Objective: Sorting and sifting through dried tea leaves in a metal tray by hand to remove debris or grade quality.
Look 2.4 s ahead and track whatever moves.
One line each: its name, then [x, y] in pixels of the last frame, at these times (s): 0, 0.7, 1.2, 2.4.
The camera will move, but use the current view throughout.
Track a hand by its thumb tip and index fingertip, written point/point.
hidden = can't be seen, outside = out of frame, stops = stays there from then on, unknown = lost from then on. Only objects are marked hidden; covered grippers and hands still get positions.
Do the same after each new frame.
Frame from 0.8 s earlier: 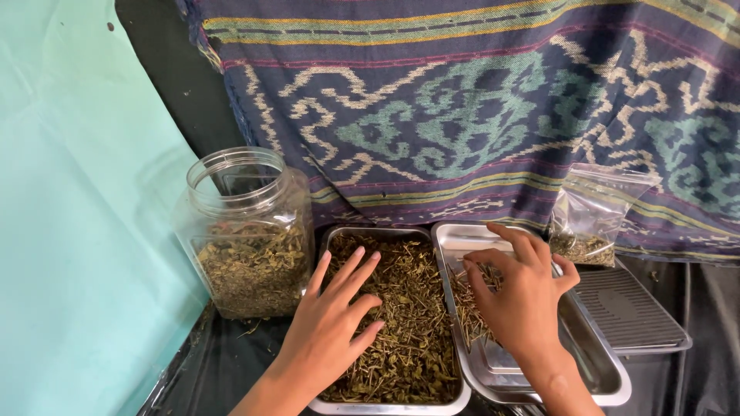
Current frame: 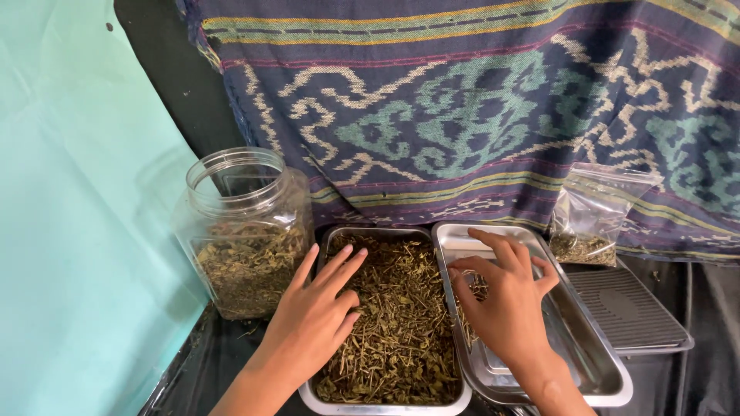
small dried green tea leaf: hidden [391, 313] [255, 153] hidden
left hand: [359, 316]/[350, 315] [388, 319]/[386, 314] [244, 159]/[247, 157] [380, 311]/[374, 307]
right hand: [453, 276]/[451, 274] [395, 325]/[398, 317] [400, 319]/[404, 310] [402, 321]/[405, 303]

